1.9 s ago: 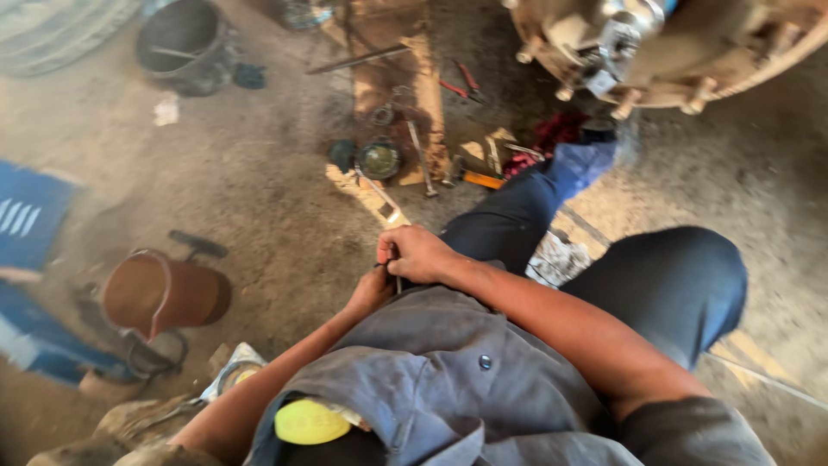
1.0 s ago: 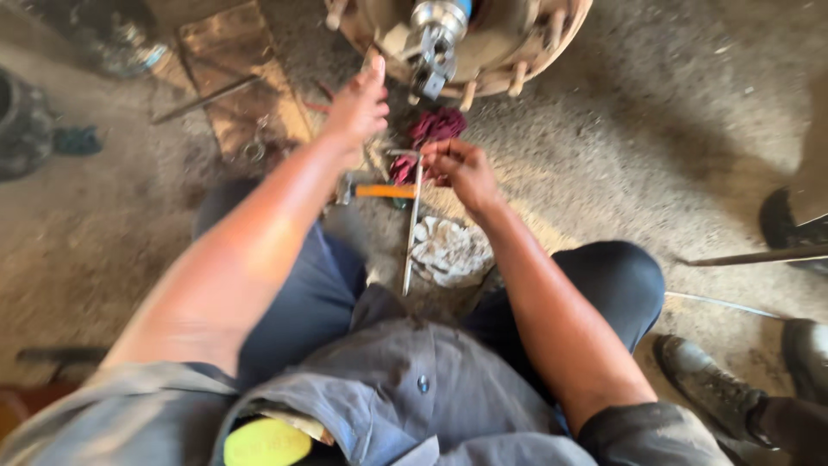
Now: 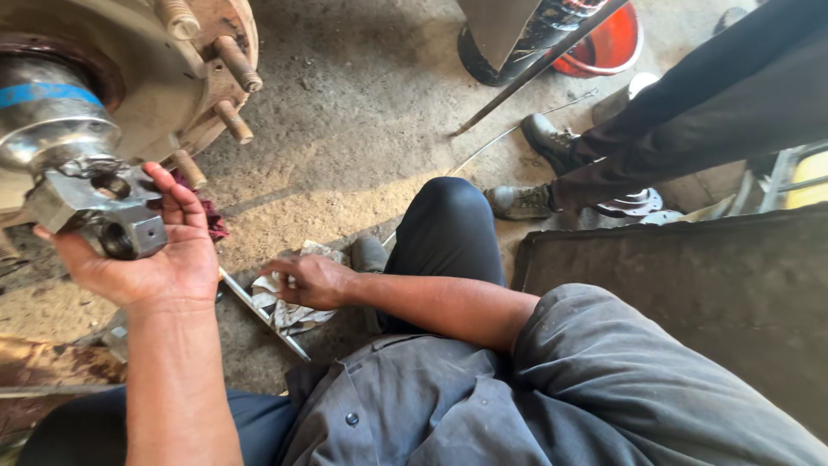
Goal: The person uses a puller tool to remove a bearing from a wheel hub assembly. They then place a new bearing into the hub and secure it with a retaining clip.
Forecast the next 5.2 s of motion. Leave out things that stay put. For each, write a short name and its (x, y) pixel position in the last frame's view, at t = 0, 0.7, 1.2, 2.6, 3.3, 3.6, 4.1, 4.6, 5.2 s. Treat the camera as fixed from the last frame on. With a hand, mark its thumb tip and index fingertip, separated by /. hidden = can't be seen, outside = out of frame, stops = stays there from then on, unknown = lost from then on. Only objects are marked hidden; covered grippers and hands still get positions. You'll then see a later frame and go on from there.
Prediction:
steel hub socket with blue band and yoke head: (80, 181) (39, 220) (28, 233) (20, 242) (71, 206) (75, 209) (78, 204) (57, 221) (57, 227)
left hand: (27, 221)/(105, 164) (40, 257)/(116, 191) (36, 267)/(104, 200) (37, 253)/(81, 205) (48, 212)/(93, 168) (31, 219)/(90, 169) (35, 221)/(93, 170) (16, 230)/(79, 177) (16, 240)/(79, 195)
right hand: (282, 298)/(261, 274) (306, 332)/(290, 319) (303, 339)/(289, 328) (316, 332)/(302, 321) (326, 321)/(313, 308) (324, 328)/(310, 314) (325, 330)/(312, 315) stops

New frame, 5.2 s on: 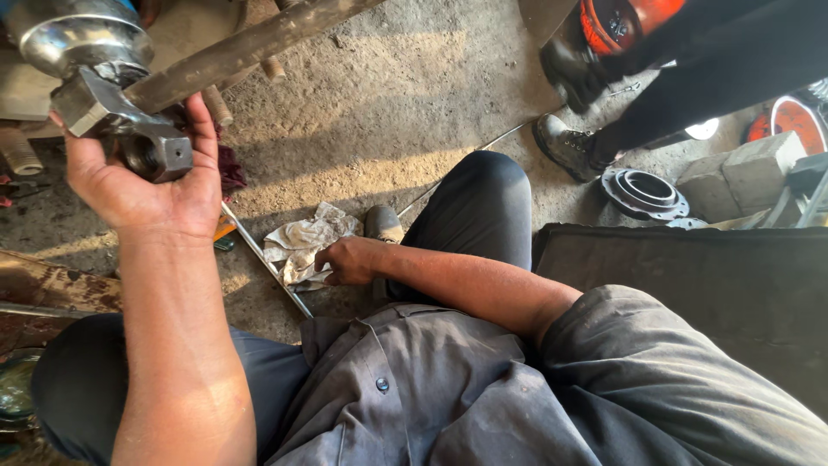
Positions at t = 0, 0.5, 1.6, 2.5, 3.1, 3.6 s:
steel hub socket with blue band and yoke head: (103, 96) (117, 99) (117, 98) (134, 123) (121, 120) (135, 143)
left hand: (53, 113)/(118, 86) (75, 108)/(125, 74) (80, 105)/(109, 76) (93, 119)/(134, 94) (88, 120)/(125, 89) (96, 141)/(132, 116)

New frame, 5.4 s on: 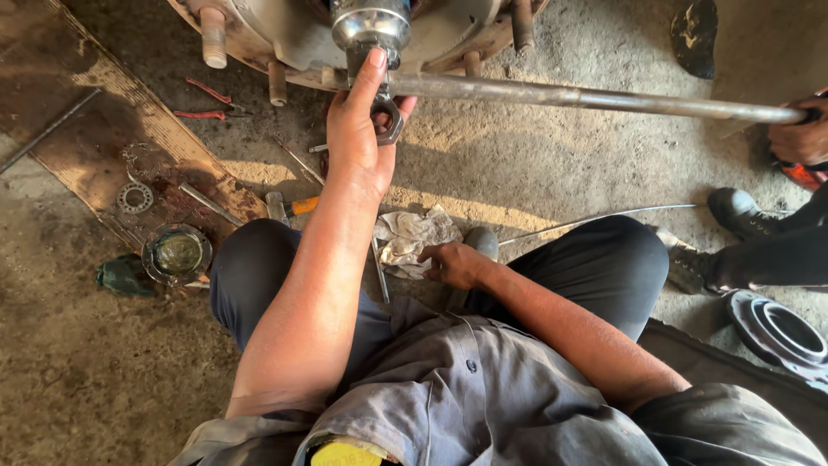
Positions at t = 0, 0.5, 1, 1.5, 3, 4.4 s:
steel hub socket with blue band and yoke head: (375, 62) (345, 35) (357, 44) (360, 21) (310, 53) (351, 99)
rusty wheel hub drum with studs: (362, 19) (362, 19) outside outside outside outside
left hand: (373, 60)/(380, 66) (356, 42)/(338, 51) (368, 41)/(347, 56) (369, 28)/(370, 49) (322, 67)/(338, 83) (336, 87)/(366, 93)
right hand: (427, 275)/(422, 259) (164, 39)/(134, 31) (222, 51)/outside outside (297, 28)/outside (357, 162)/(359, 157)

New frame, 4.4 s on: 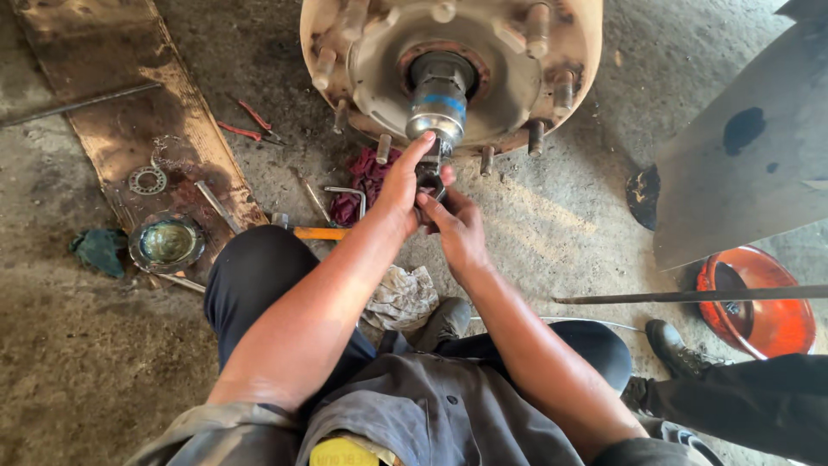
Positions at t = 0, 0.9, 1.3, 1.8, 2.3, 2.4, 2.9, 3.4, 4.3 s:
steel hub socket with blue band and yoke head: (433, 149) (448, 155) (441, 124) (441, 132) (440, 127) (438, 125) (440, 124) (442, 120) (437, 132)
left hand: (427, 136)/(440, 150) (434, 142)/(470, 162) (418, 105)/(439, 118) (420, 108)/(440, 115) (418, 108)/(439, 114) (418, 106)/(438, 112) (396, 108)/(431, 123) (398, 108)/(420, 121) (413, 112)/(437, 109)
right hand: (424, 195)/(421, 193) (435, 209)/(448, 199) (418, 181)/(432, 171) (432, 277)/(434, 277) (438, 323)/(438, 323) (439, 324)/(439, 324) (442, 321)/(443, 320) (442, 319)/(442, 319) (425, 324)/(425, 325)

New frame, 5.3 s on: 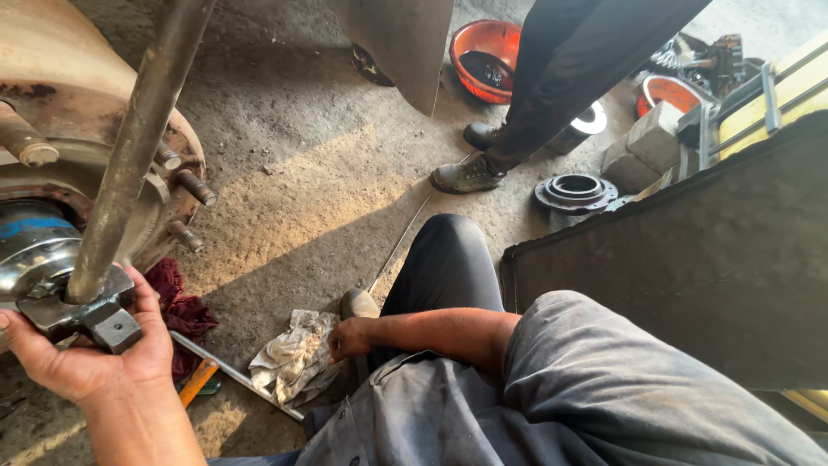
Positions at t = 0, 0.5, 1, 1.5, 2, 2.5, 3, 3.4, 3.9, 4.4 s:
steel hub socket with blue band and yoke head: (62, 295) (41, 293) (16, 305) (28, 310) (28, 312) (34, 312) (32, 315) (34, 312) (36, 307) (21, 315)
left hand: (1, 323)/(38, 276) outside/(8, 284) outside outside/(6, 301) outside/(17, 304) outside/(19, 304) outside/(23, 307) outside/(26, 305) outside/(32, 303) outside/(23, 303)

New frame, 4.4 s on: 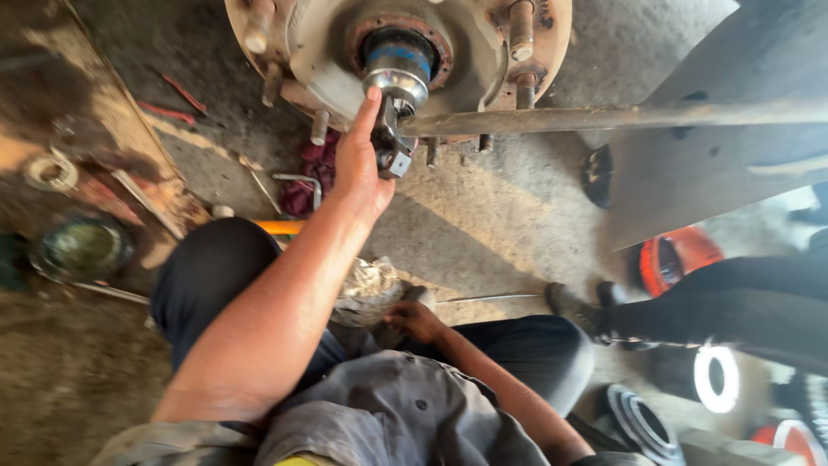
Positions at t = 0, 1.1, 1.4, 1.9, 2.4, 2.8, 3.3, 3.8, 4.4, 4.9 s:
steel hub socket with blue band and yoke head: (393, 109) (387, 104) (391, 102) (439, 92) (407, 106) (406, 122) (401, 131) (412, 130) (395, 135) (388, 131)
left hand: (374, 95)/(390, 102) (374, 92)/(391, 107) (375, 92)/(393, 101) (424, 73)/(435, 80) (397, 89)/(406, 94) (394, 101)/(404, 105) (387, 107)/(399, 106) (398, 113)/(410, 110) (380, 100)/(395, 102) (375, 110)/(390, 111)
right hand: (390, 319)/(390, 321) (405, 319)/(407, 319) (406, 319)/(407, 319) (414, 310)/(415, 306) (414, 314)/(415, 312) (467, 294)/(474, 263) (767, 223)/outside (490, 294)/(493, 249) outside (520, 258)/(544, 221)

